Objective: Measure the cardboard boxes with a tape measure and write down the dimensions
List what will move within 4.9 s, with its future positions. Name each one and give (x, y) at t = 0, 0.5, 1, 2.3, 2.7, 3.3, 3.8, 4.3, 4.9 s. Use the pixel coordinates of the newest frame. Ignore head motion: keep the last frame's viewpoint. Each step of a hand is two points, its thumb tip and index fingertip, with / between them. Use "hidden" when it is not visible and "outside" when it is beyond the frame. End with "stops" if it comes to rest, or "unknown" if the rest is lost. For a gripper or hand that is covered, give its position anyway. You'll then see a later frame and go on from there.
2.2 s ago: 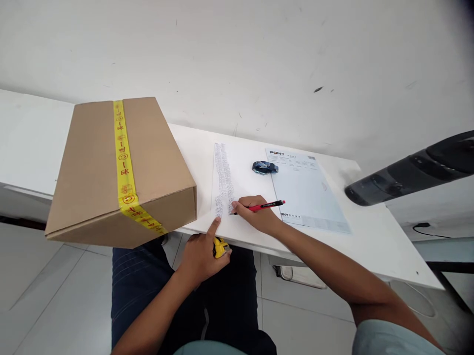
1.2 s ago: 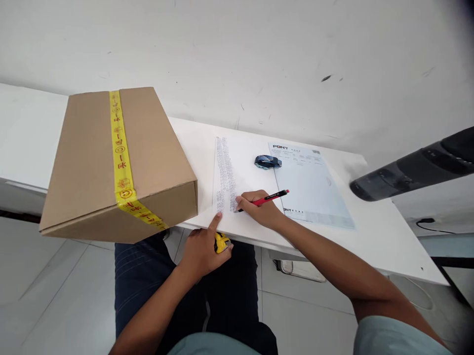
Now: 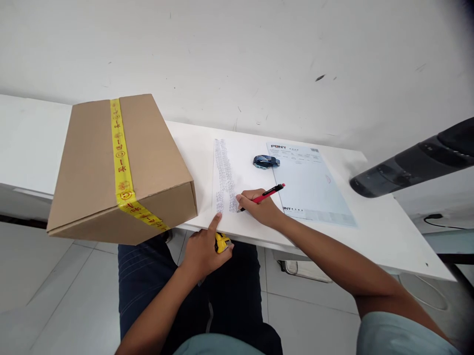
yellow tape measure: (222, 243) (221, 244) (221, 242) outside (156, 315) (160, 286) (163, 271) stops
red and black pen: (262, 197) (278, 180) (276, 172) (249, 168) (242, 161) (244, 160) (236, 175) (238, 178) (239, 178)
blue and black correction tape dispenser: (266, 162) (266, 162) (263, 162) (243, 154) (236, 148) (239, 149) stops
left hand: (228, 245)/(216, 213) (227, 245)/(215, 213) (228, 241)/(212, 211) (127, 338)/(190, 315) unknown
right hand: (235, 196)/(249, 210) (265, 163)/(252, 182) (266, 166)/(268, 152) (258, 162)/(247, 158) (246, 153)/(240, 147) (245, 153)/(240, 148) (235, 162)/(226, 160) (238, 164)/(225, 163) (236, 163)/(227, 168)

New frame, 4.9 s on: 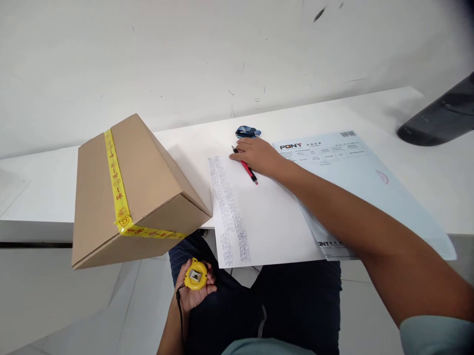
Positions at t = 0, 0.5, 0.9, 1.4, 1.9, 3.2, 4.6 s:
yellow tape measure: (196, 275) (196, 275) (196, 275) (195, 276) (189, 283) (173, 281) (176, 172)
red and black pen: (247, 168) (248, 168) (248, 169) (248, 169) (250, 153) hidden hidden
left hand: (194, 257)/(208, 268) (194, 258)/(209, 267) (193, 259)/(209, 267) (190, 255)/(208, 266) (191, 265)/(205, 272) (76, 330)/(51, 353) (114, 256)/(74, 250)
right hand: (240, 153)/(232, 160) (243, 153)/(234, 159) (244, 153)/(233, 158) (245, 154)/(234, 158) (249, 140)/(237, 145) (177, 305)/(173, 232) (190, 177)/(188, 133)

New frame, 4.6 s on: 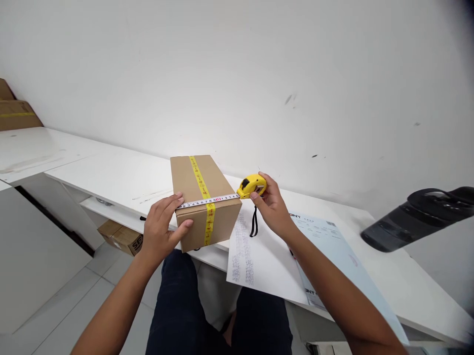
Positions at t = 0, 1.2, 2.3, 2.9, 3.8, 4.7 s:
yellow tape measure: (252, 186) (254, 187) (256, 201) (227, 194) (220, 190) (214, 200)
red and black pen: hidden hidden hidden (278, 224) (282, 220) (262, 194)
right hand: (251, 193)/(255, 174) (251, 198)/(259, 177) (250, 213)/(257, 195) (222, 202)/(226, 185) (280, 223)/(281, 215) (248, 191)/(250, 199)

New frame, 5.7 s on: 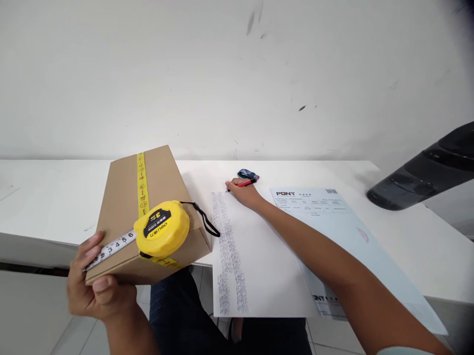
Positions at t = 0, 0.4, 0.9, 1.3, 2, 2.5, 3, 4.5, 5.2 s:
yellow tape measure: (163, 230) (161, 231) (163, 230) (164, 232) (164, 232) (167, 213) (170, 196) (216, 172) (224, 152)
red and black pen: (242, 184) (244, 183) (246, 182) (246, 183) (246, 183) (232, 193) (220, 183) (223, 186) (223, 186)
left hand: (108, 276)/(106, 253) (107, 277)/(106, 256) (106, 278)/(106, 254) (107, 279)/(106, 255) (107, 281)/(104, 258) (113, 252)/(113, 231) (120, 233)/(120, 212) (122, 240)/(125, 221) (145, 142)/(144, 144)
right hand: (227, 184)/(232, 192) (228, 183)/(235, 190) (231, 183)/(239, 189) (231, 183)/(239, 190) (233, 181)/(239, 189) (234, 185)/(226, 179) (234, 183)/(232, 181) (219, 174)/(215, 162) (224, 163)/(234, 150)

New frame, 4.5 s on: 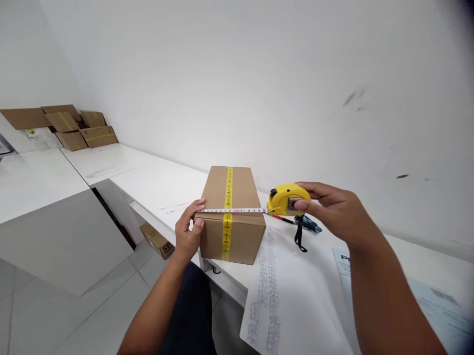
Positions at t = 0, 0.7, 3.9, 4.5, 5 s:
cardboard box with yellow tape: (231, 212) (231, 212) (231, 212) (231, 212) (242, 210)
yellow tape measure: (287, 199) (299, 186) (241, 235) (303, 179) (292, 202)
left hand: (200, 218)/(203, 207) (233, 159)/(229, 160) (227, 188)/(225, 190) (276, 146)/(256, 151) (279, 202)/(273, 204)
right hand: (291, 201)/(287, 191) (306, 194)/(315, 187) (239, 231)/(243, 223) (297, 190)/(305, 176) (300, 211)/(302, 206)

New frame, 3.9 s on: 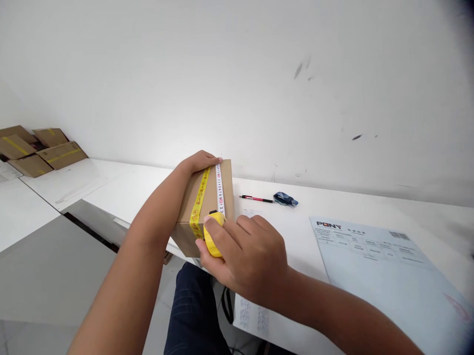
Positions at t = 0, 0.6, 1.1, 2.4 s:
cardboard box with yellow tape: (206, 202) (206, 202) (213, 206) (200, 223)
yellow tape measure: (215, 233) (264, 163) (260, 187) (194, 216)
left hand: (196, 187)/(199, 189) (234, 135)/(217, 144) (247, 190)/(245, 193) (179, 228)/(183, 213)
right hand: (202, 233)/(207, 223) (258, 176)/(264, 161) (269, 194)/(269, 189) (189, 227)/(191, 199)

